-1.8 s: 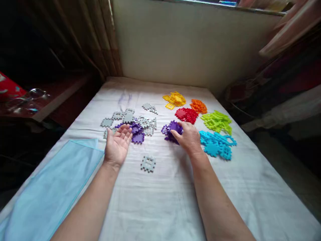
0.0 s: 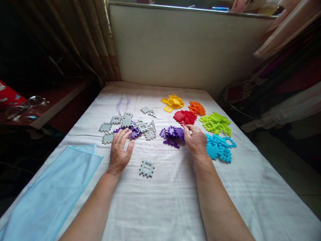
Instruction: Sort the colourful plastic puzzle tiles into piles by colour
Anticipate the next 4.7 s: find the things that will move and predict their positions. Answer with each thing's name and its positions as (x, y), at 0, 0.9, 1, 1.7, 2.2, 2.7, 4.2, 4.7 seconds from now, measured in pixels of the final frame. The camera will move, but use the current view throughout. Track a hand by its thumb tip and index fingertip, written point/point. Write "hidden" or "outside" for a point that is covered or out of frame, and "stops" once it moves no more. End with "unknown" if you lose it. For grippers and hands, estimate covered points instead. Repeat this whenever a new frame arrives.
purple square tile: hidden hidden hidden (132, 127) (130, 125) (122, 118) hidden hidden
purple open-frame tile: (134, 134) (134, 134) (134, 134) (134, 134) (134, 134) (134, 134) (139, 144) (164, 144)
left hand: (134, 141)/(132, 133) (137, 131)/(137, 124) (133, 128)/(132, 122) (135, 128)/(134, 123) (134, 128)/(127, 125) (122, 124)/(119, 116) (135, 149)/(133, 142) (158, 144)/(158, 140)
right hand: (186, 127)/(183, 126) (154, 141)/(150, 142) (154, 141)/(150, 143) (154, 141)/(150, 143) (153, 142)/(150, 143) (153, 142)/(150, 143) (192, 140)/(189, 134) (192, 139)/(188, 134)

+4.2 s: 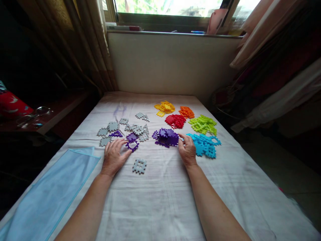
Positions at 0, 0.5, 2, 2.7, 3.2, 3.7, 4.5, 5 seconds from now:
purple open-frame tile: (132, 145) (155, 144) hidden hidden hidden hidden hidden hidden
purple square tile: (131, 137) (131, 137) (158, 136) (159, 140) (159, 140) hidden hidden hidden
purple triangular tile: (116, 134) (116, 134) (116, 134) (120, 134) (122, 135) (159, 140) hidden hidden
pile of grey tiles: (137, 131) (137, 131) (137, 131) (137, 131) (137, 131) (137, 131) (136, 133) (118, 128)
left hand: (129, 149)/(127, 143) (149, 144)/(150, 141) (160, 142)/(156, 145) (127, 136)/(126, 132) (123, 137)/(122, 132) (160, 143)/(158, 134) (146, 135)/(146, 128) (133, 130)/(131, 132)
right hand: (180, 139)/(177, 134) (180, 139)/(177, 135) (178, 140)/(176, 135) (178, 140)/(176, 136) (178, 140)/(176, 136) (177, 140)/(175, 136) (177, 140)/(175, 135) (163, 144)/(172, 130)

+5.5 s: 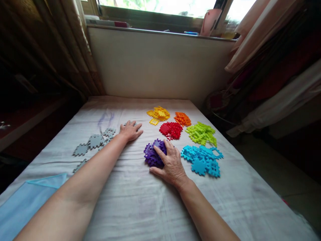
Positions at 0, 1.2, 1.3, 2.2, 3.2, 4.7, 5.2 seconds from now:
pile of purple tiles: (155, 153) (136, 124) (137, 123) (135, 119) stops
pile of grey tiles: (100, 141) (102, 147) (102, 147) (102, 153) (118, 177) (118, 179) (118, 179)
left hand: (143, 131)/(142, 125) (122, 144)/(122, 135) (121, 144)/(121, 135) (101, 134)/(103, 129) (115, 159)/(118, 153) (100, 136)/(96, 130) (95, 174)/(96, 157)
right hand: (151, 169)/(154, 147) (124, 144)/(124, 131) (124, 139)/(125, 130) (126, 138)/(126, 132) (134, 168)/(128, 165) (147, 162)/(142, 160) (159, 178)/(152, 170)

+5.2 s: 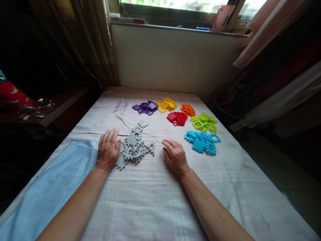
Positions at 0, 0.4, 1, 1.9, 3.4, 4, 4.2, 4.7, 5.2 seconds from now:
grey triangular tile: (151, 149) (151, 149) (151, 149) (151, 149) (158, 132) stops
grey triangular tile: hidden hidden hidden hidden hidden (144, 150) (144, 148) (164, 131) (166, 133)
left hand: (118, 141)/(118, 130) (118, 148)/(118, 138) (118, 151)/(117, 147) (127, 111)/(126, 109) (116, 135)/(120, 137) (118, 136)/(122, 138) stops
right hand: (165, 149)/(160, 143) (163, 150)/(159, 145) (162, 150)/(159, 148) (164, 149)/(159, 148) (161, 138)/(159, 135) (152, 154)/(147, 150) (151, 151)/(149, 151) (168, 135)/(166, 134) (169, 134)/(169, 133)

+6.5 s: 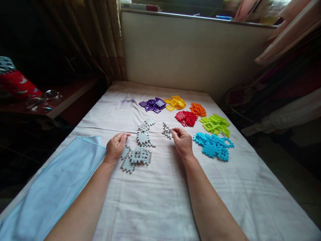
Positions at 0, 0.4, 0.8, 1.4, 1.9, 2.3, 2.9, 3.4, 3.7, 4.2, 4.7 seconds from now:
grey square window tile: (137, 156) (137, 156) (137, 156) (137, 153) (177, 131) (179, 133) stops
grey square window tile: (145, 155) (145, 155) (145, 155) (145, 155) (145, 155) (145, 155) (145, 155) (145, 153) (171, 143) (174, 140) (174, 141)
right hand: (172, 131)/(170, 131) (177, 132)/(175, 133) (151, 143)/(151, 142) (142, 158)/(138, 148) (177, 133)/(179, 129) (178, 134)/(180, 130) (154, 147)/(155, 148) (147, 160)/(147, 151) (171, 147)/(170, 141) (179, 146)/(175, 139) (133, 170)/(134, 156)

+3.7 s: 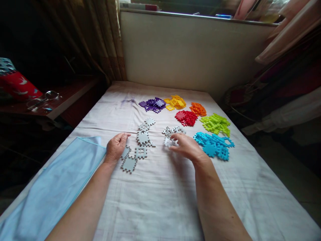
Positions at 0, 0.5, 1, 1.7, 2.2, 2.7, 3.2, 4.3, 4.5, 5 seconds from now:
grey solid square tile: (129, 164) (129, 164) (129, 164) (140, 145) (167, 136) stops
grey square window tile: (141, 153) (141, 153) (141, 153) (141, 153) (141, 153) (141, 153) (143, 156) (182, 138) stops
left hand: (126, 134)/(130, 136) (126, 134)/(130, 136) (124, 132)/(128, 135) (118, 130)/(124, 134) (118, 131)/(124, 134) (115, 130)/(124, 129) (107, 129)/(117, 129) (113, 129)/(120, 129) stops
right hand: (171, 147)/(170, 141) (179, 145)/(175, 139) (133, 171)/(134, 156) (139, 145)/(137, 146) (172, 133)/(169, 132) (149, 151)/(148, 147) (146, 162)/(147, 151) (182, 142)/(186, 138) (166, 138)/(165, 135) (129, 158)/(131, 150)

